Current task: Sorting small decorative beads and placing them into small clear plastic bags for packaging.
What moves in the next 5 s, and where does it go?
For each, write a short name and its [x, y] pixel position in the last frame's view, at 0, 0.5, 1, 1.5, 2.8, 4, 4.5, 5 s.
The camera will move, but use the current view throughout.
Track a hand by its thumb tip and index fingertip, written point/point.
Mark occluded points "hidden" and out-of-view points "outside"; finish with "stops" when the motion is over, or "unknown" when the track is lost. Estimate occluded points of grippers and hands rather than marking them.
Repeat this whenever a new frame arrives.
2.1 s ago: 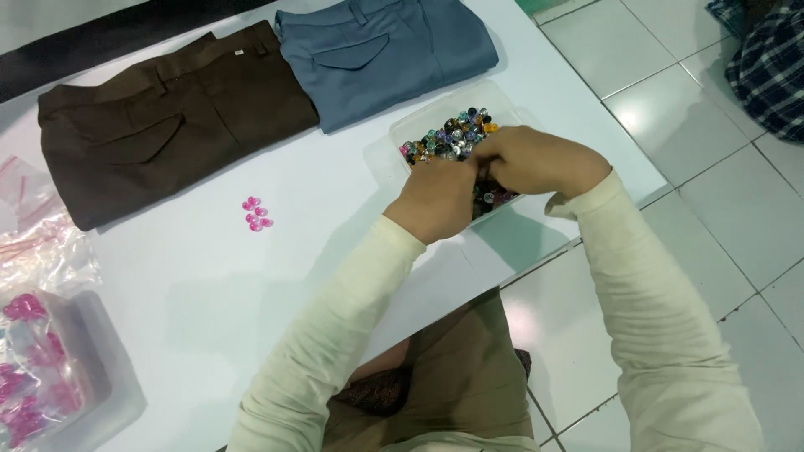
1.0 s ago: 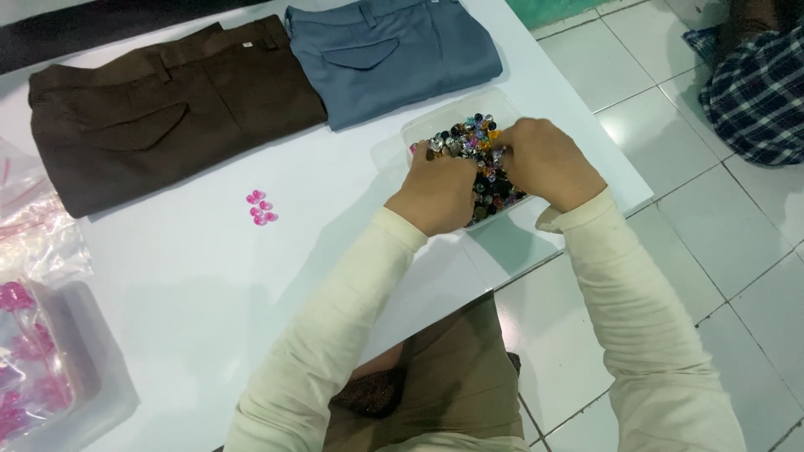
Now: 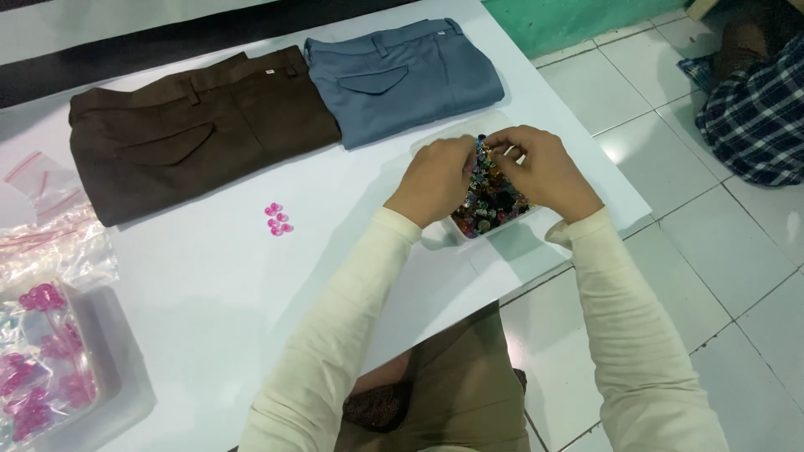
pink bead: hidden [397, 174] [268, 246] [271, 230] [270, 239] stops
pink bead: hidden [449, 159] [295, 221] [279, 231] [281, 238] stops
left hand: [465, 166]/[470, 163] [397, 174]/[396, 166] [274, 253]/[267, 245] [276, 247]/[275, 232] [267, 243]/[269, 225] [112, 245]/[68, 232] [90, 239]/[80, 229] [93, 234]/[100, 227]
right hand: [502, 157]/[490, 143] [450, 167]/[446, 147] [301, 225]/[292, 209] [289, 235]/[280, 225] [316, 215]/[282, 215] [308, 210]/[282, 194] [306, 215]/[287, 202] [307, 217]/[291, 207]

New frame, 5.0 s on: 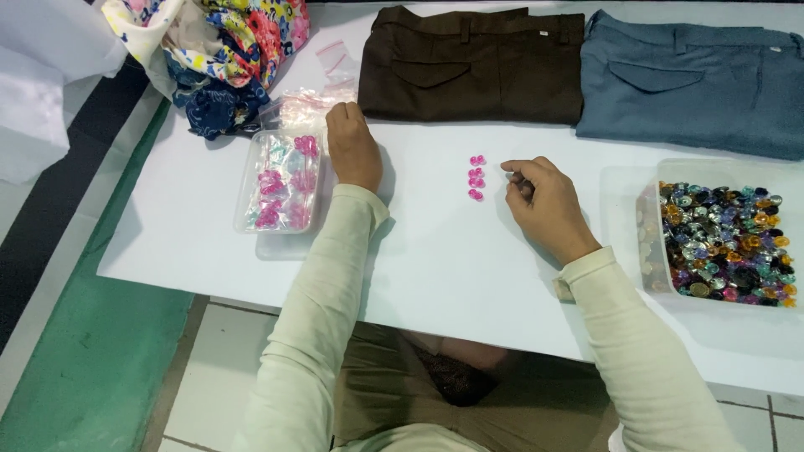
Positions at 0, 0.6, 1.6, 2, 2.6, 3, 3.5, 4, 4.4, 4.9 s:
small clear zip bag: [339, 103] [484, 164] [474, 169] [482, 164] [471, 159] [480, 159] [473, 166] [452, 156] [454, 157] [442, 145]
pair of pink beads: [477, 161] [477, 161] [477, 161] [477, 161] [477, 161] [477, 161] [477, 161] [482, 163] [490, 133] [436, 154]
left hand: [356, 124]/[363, 121] [473, 161]/[466, 159] [488, 181]/[485, 187] [490, 188]/[481, 198] [472, 165]/[475, 128] [489, 176]/[491, 126] [486, 185]/[488, 143] [466, 170]/[464, 130] [472, 171]/[465, 128] [466, 153]/[452, 111]
right hand: [515, 188]/[504, 172] [498, 186]/[496, 174] [493, 193]/[483, 179] [509, 175]/[502, 180] [486, 153]/[473, 152] [490, 158]/[480, 161] [491, 160]/[481, 172] [492, 169]/[473, 164] [487, 138]/[479, 129] [498, 151]/[473, 138]

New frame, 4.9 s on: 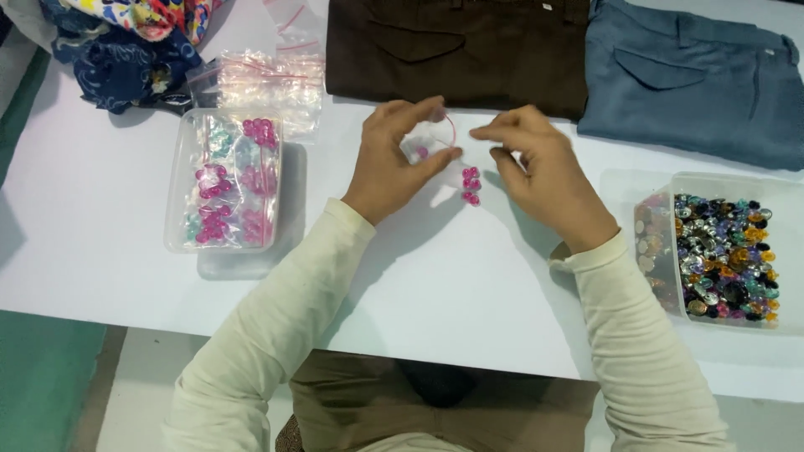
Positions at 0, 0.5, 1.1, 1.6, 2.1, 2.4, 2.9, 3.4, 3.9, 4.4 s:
small clear zip bag: [431, 142] [438, 151] [446, 157] [444, 145] [457, 162] [456, 157] [448, 153] [460, 170] [475, 201] [481, 221]
pair of pink beads: [471, 173] [470, 174] [433, 167] hidden hidden hidden hidden hidden hidden hidden
pair of pink beads: [472, 185] [472, 185] [472, 185] [472, 191] [512, 151] [446, 167] hidden hidden hidden hidden
left hand: [459, 153]/[445, 100] [461, 167]/[455, 119] [470, 170]/[464, 127] [464, 163]/[456, 114] [475, 176]/[478, 124] [480, 173]/[474, 124] [471, 166]/[466, 111] [479, 182]/[482, 129] [478, 181]/[484, 161] [470, 191]/[468, 188]
right hand: [498, 154]/[471, 137] [483, 178]/[465, 174] [498, 149]/[486, 128] [488, 202]/[469, 201] [511, 157]/[501, 140] [522, 143]/[502, 120] [480, 205]/[470, 196] [489, 165]/[482, 142] [496, 179]/[487, 176] [488, 188]/[486, 188]

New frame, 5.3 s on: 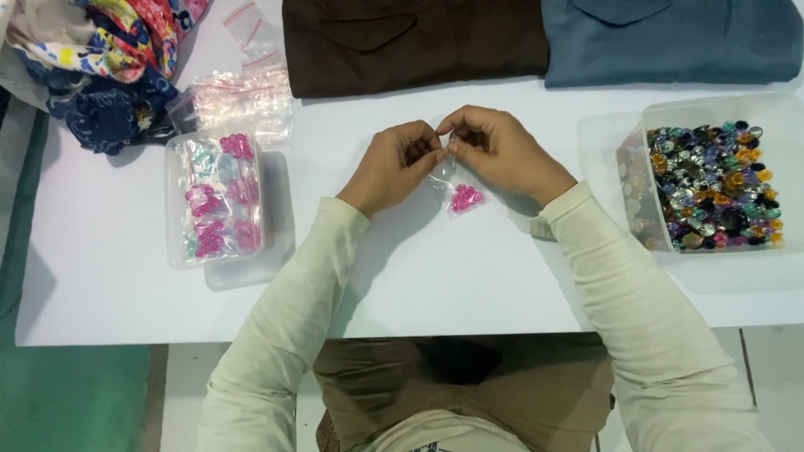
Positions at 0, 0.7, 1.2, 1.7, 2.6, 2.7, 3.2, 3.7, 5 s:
small clear zip bag: [460, 186] [426, 185] [424, 186] [468, 203] [420, 211] [425, 212] [453, 217] [448, 216] [426, 193]
left hand: [438, 158]/[437, 157] [438, 148]/[441, 155] [446, 151]/[445, 156] [446, 175]/[441, 183] [446, 179]/[443, 184] [444, 180]/[444, 185] [438, 187]/[437, 191] [440, 184]/[444, 185] [430, 165]/[450, 138]
right hand: [452, 152]/[442, 139] [443, 166]/[452, 160] [451, 178]/[459, 178] [451, 187]/[457, 184] [456, 204]/[458, 203] [456, 203]/[463, 204] [459, 195]/[468, 200] [459, 196]/[474, 192] [452, 208]/[453, 208]

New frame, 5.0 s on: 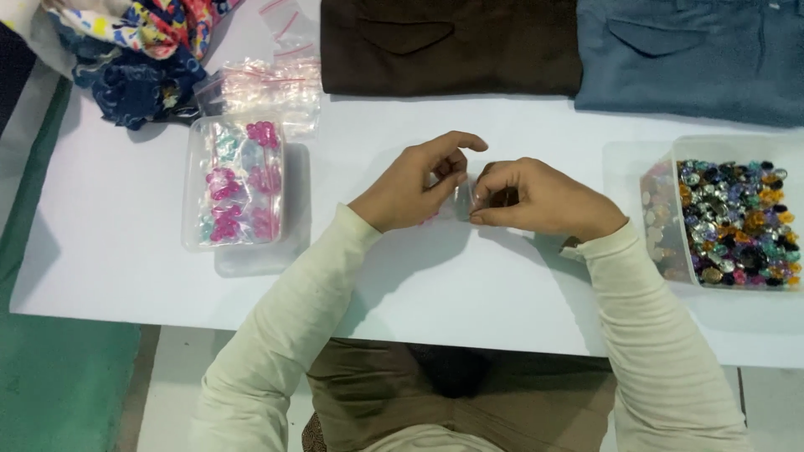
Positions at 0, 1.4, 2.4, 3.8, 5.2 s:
small clear zip bag: [452, 203] [477, 164] [467, 189] [262, 151] [259, 153]
left hand: [459, 176]/[482, 150] [488, 216]/[458, 143] [474, 166]/[475, 112] [256, 125]/[222, 92] [283, 154]/[249, 114]
right hand: [477, 220]/[478, 220] [501, 173]/[499, 180] [490, 164]/[485, 108] [304, 129]/[297, 89] [314, 161]/[281, 104]

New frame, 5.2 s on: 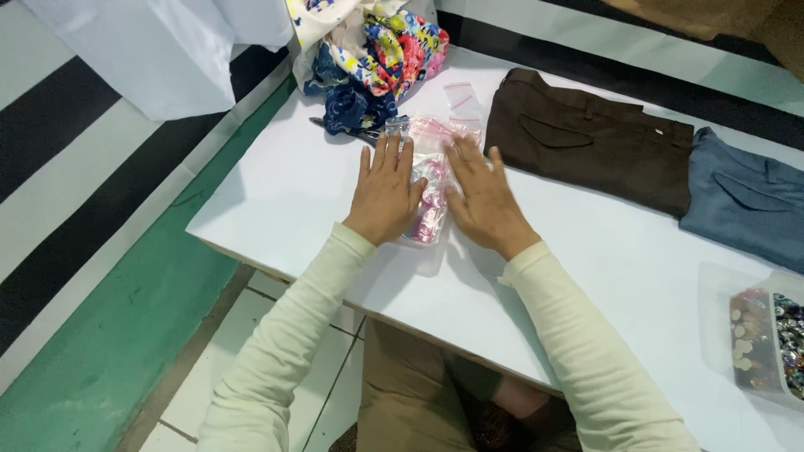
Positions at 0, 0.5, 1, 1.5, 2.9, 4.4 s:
left hand: [424, 178]/[408, 143] [535, 311]/[518, 251] [569, 331]/[587, 291] [669, 322]/[680, 290] [712, 310]/[723, 281] [774, 333]/[768, 331]
right hand: [449, 190]/[443, 144] [538, 251]/[563, 216] [576, 353]/[590, 315] [641, 381]/[638, 365] [735, 325]/[728, 312] outside

